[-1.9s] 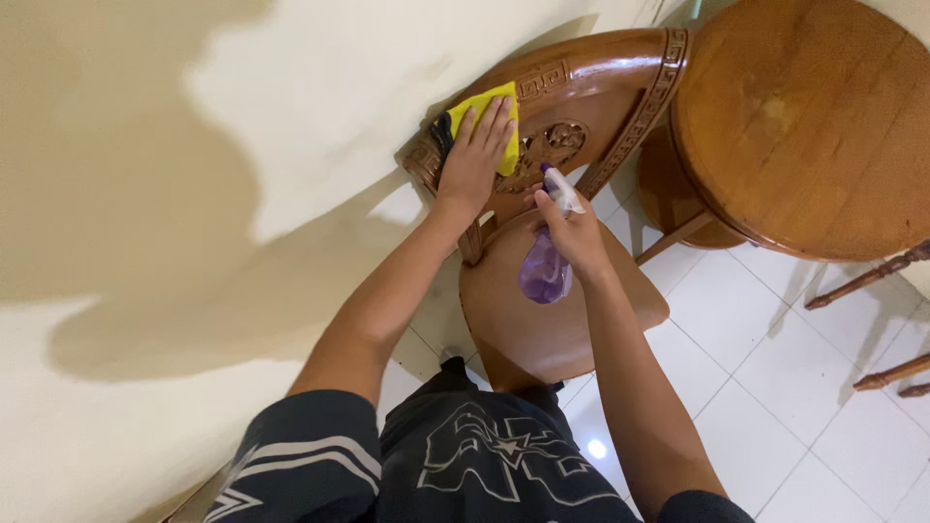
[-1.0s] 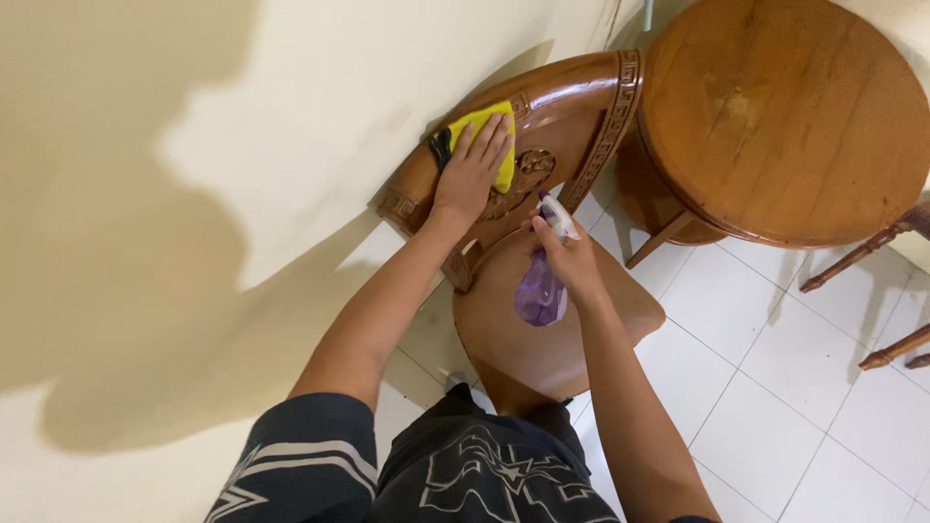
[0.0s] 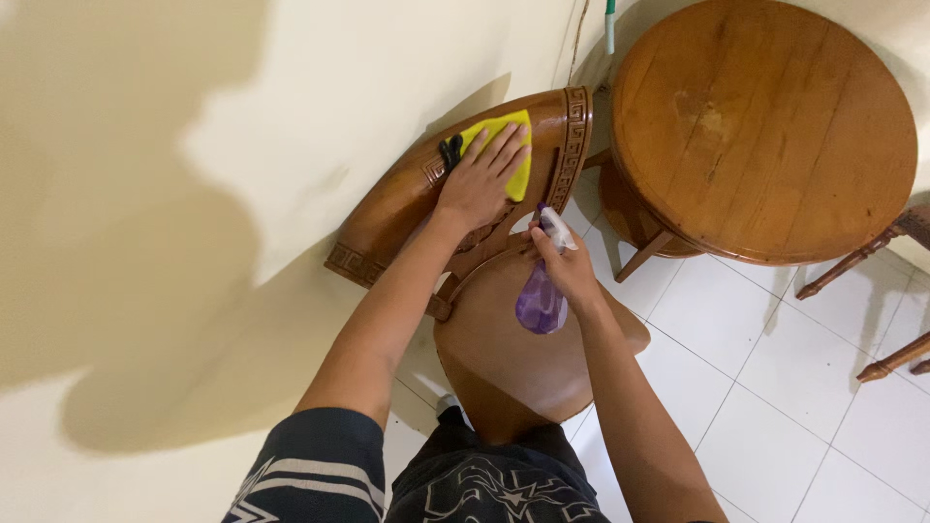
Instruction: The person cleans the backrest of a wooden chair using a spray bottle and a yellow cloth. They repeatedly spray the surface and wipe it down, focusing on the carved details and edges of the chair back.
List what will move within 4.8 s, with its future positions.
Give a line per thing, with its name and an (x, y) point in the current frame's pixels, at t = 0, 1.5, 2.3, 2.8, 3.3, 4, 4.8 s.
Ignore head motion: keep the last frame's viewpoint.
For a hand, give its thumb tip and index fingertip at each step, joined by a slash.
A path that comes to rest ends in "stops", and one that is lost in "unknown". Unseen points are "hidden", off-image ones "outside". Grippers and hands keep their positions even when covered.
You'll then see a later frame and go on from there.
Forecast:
purple spray bottle: (543, 279) (467, 238) (446, 220) (453, 224) (472, 227) stops
yellow and black cloth: (491, 153) (541, 142) (568, 118) (517, 134) (525, 137) (514, 138) (548, 109)
left hand: (504, 197)/(524, 146) (493, 214)/(481, 182) (466, 188)/(465, 160) (470, 191)/(468, 169) (488, 190)/(482, 175) (486, 191)/(475, 162) (486, 192)/(477, 167)
right hand: (534, 230)/(531, 225) (523, 153)/(526, 122) (532, 132)/(570, 102) (491, 167)/(504, 120) (522, 187)/(511, 135) (525, 172)/(499, 137) (546, 147)/(541, 98)

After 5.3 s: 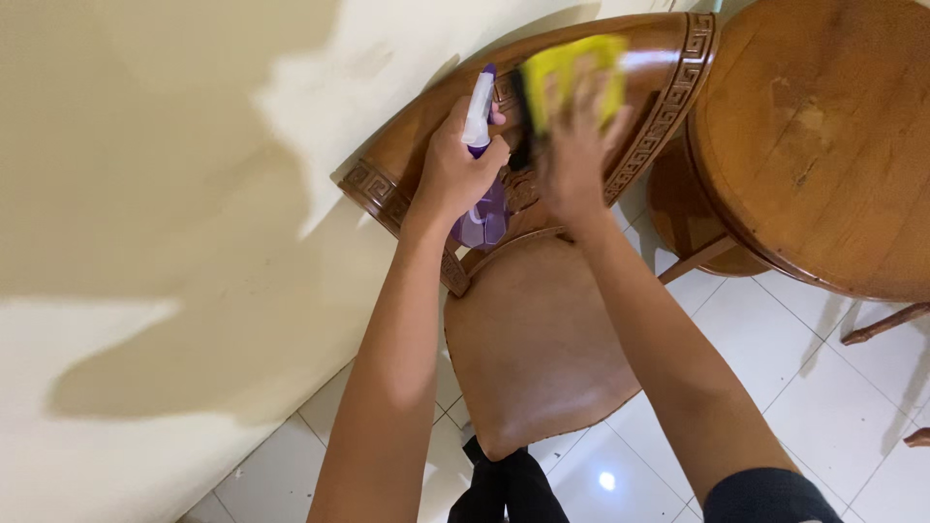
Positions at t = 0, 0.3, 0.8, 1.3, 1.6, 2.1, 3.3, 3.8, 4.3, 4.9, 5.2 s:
purple spray bottle: (480, 174) (484, 178) (526, 237) (573, 256) (568, 262) (548, 258) (532, 226) (504, 194) stops
yellow and black cloth: (570, 90) (602, 81) (587, 141) (592, 160) (629, 126) (567, 110) (557, 113) (575, 108) (557, 118) (548, 129) (565, 141)
left hand: (499, 140)/(495, 112) (503, 146)/(500, 121) (552, 187)/(546, 147) (592, 208)/(578, 176) (586, 211)/(572, 198) (567, 213)/(545, 199) (561, 191)/(543, 176) (535, 163)/(518, 144) (530, 165)/(519, 147) stops
right hand: (557, 131)/(550, 70) (585, 116)/(587, 62) (623, 130)/(579, 128) (625, 144)/(587, 152) (668, 113)/(641, 104) (625, 118)/(574, 76) (586, 136)/(568, 102) (597, 132)/(590, 95) (586, 147)/(565, 104) (579, 148)/(565, 108) (582, 165)/(576, 123)

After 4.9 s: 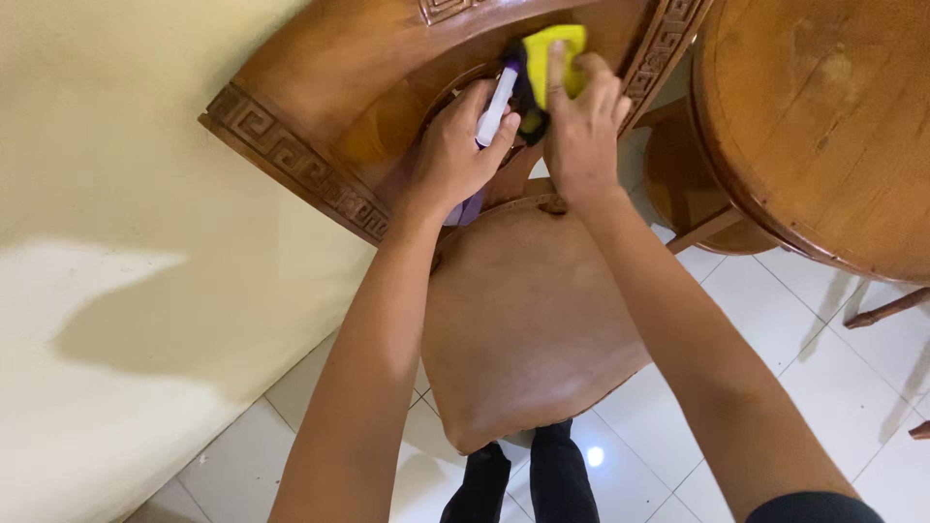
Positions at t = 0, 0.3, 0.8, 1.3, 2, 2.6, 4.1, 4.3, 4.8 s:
purple spray bottle: (480, 154) (479, 149) (481, 153) (480, 153) (489, 154) (565, 99) (465, 185) (452, 199) (427, 233)
yellow and black cloth: (548, 73) (569, 90) (604, 53) (597, 58) (682, 14) outside outside outside outside
left hand: (516, 112)/(505, 87) (514, 111)/(506, 87) (516, 115)/(504, 98) (513, 115)/(501, 90) (528, 112)/(521, 95) (609, 54)/(607, 26) (488, 144)/(470, 119) (472, 154)/(455, 134) (446, 190)/(428, 172)
right hand: (585, 101)/(572, 43) (588, 124)/(585, 65) (616, 92)/(627, 32) (611, 109)/(618, 43) (688, 57)/outside (665, 14)/outside (542, 18)/outside (516, 24)/outside outside

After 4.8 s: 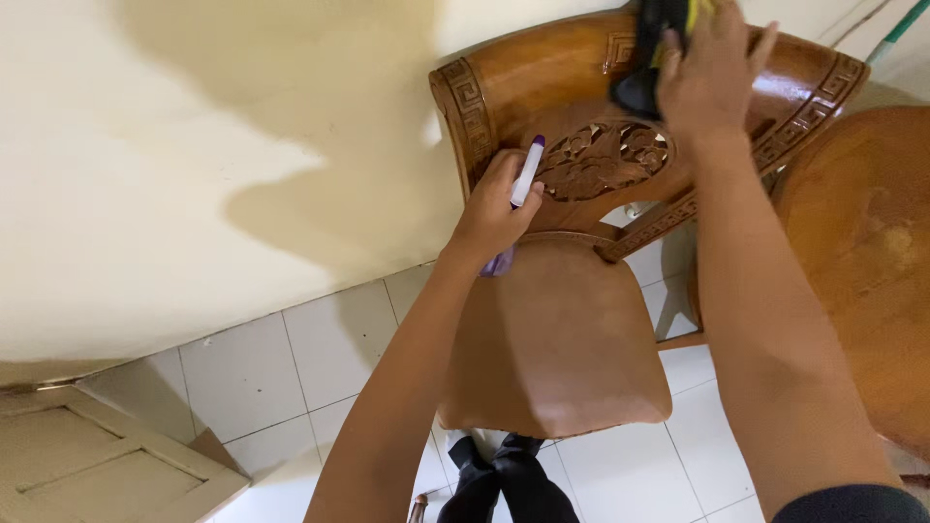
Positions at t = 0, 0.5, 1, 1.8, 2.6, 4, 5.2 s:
purple spray bottle: (511, 211) (547, 222) (609, 221) (630, 239) (680, 190) (629, 242) (561, 270)
yellow and black cloth: (663, 51) (695, 73) (676, 83) (684, 95) (730, 83) (708, 67) (679, 60)
carved wooden chair: (564, 237) (574, 237) (542, 246) (569, 260) (643, 237) (696, 248) (624, 229)
left hand: (541, 184)/(532, 167) (588, 188)/(565, 159) (653, 172)/(630, 153) (675, 189)/(642, 177) (719, 130)/(680, 129) (655, 195)/(616, 187) (582, 226)/(565, 215)
right hand: (675, 41)/outside (708, 102)/(719, 28) (679, 103)/(695, 49) (686, 128)/(696, 68) (725, 118)/(745, 56) (723, 99)/(714, 45) (688, 83)/(677, 34)

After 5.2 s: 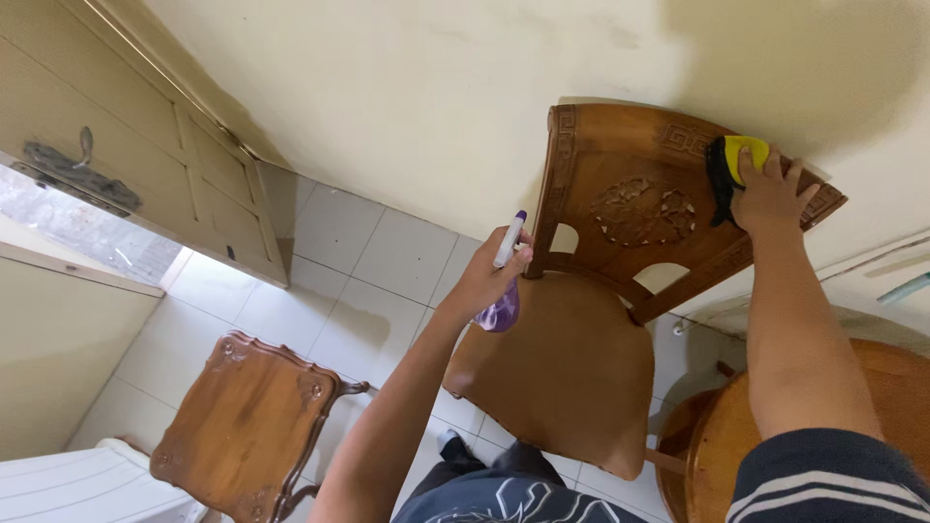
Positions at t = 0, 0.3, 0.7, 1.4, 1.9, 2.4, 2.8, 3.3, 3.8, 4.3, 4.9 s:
purple spray bottle: (501, 279) (528, 270) (546, 256) (522, 249) (480, 267) (467, 276) (465, 270) (474, 264) (482, 259) (471, 233) (483, 234)
yellow and black cloth: (735, 171) (718, 174) (680, 178) (619, 199) (538, 212) (529, 222) (529, 228) (520, 250) (518, 252) (531, 227) (535, 236)
carved wooden chair: (589, 283) (589, 285) (574, 285) (558, 287) stops
left hand: (530, 252)/(529, 241) (553, 236)/(550, 223) (578, 219)/(576, 206) (558, 213)/(560, 204) (513, 226)/(520, 218) (505, 235)/(513, 214) (500, 235)/(506, 222) (505, 232)/(492, 213) (503, 224)/(497, 202) (499, 212)/(498, 160) (512, 203)/(515, 178)
right hand: (735, 196)/(744, 148) (718, 199)/(728, 151) (682, 206)/(690, 159) (638, 194)/(636, 178) (571, 215)/(546, 207) (566, 216)/(532, 210) (529, 239)/(531, 223) (553, 236)/(537, 230) (541, 249)/(598, 231) (563, 219)/(563, 215) (537, 255)/(554, 217)

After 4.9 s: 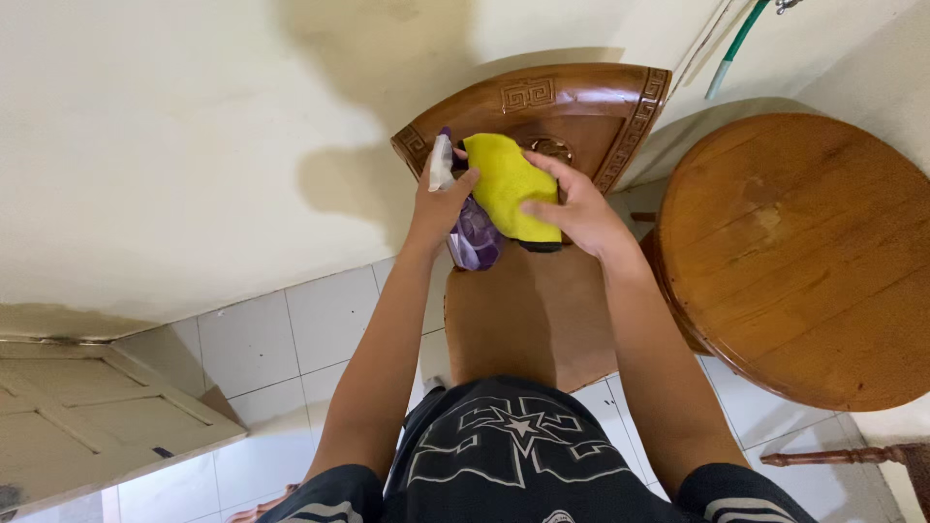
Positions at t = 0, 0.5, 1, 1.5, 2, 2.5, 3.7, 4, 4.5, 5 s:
purple spray bottle: (464, 214) (486, 220) (474, 235) (452, 219) (429, 196) (407, 187) (360, 148) (357, 137) (350, 129) (354, 128)
yellow and black cloth: (513, 189) (532, 202) (527, 187) (536, 188) (530, 110) (500, 93) (464, 114) (471, 98) (459, 103) (461, 125)
left hand: (476, 172)/(463, 149) (527, 212)/(504, 168) (498, 195)/(486, 157) (468, 183)/(459, 156) (442, 153)/(442, 145) (422, 157)/(420, 104) (403, 125)/(418, 79) (398, 126)/(403, 116) (387, 114)/(394, 108) (389, 111)/(396, 105)
right hand: (526, 203)/(521, 163) (521, 182)/(524, 170) (552, 173)/(572, 146) (559, 169)/(542, 162) (506, 119)/(529, 86) (479, 114)/(500, 76) (441, 119)/(481, 108) (451, 104)/(487, 100) (442, 106)/(476, 105) (450, 118)/(463, 113)

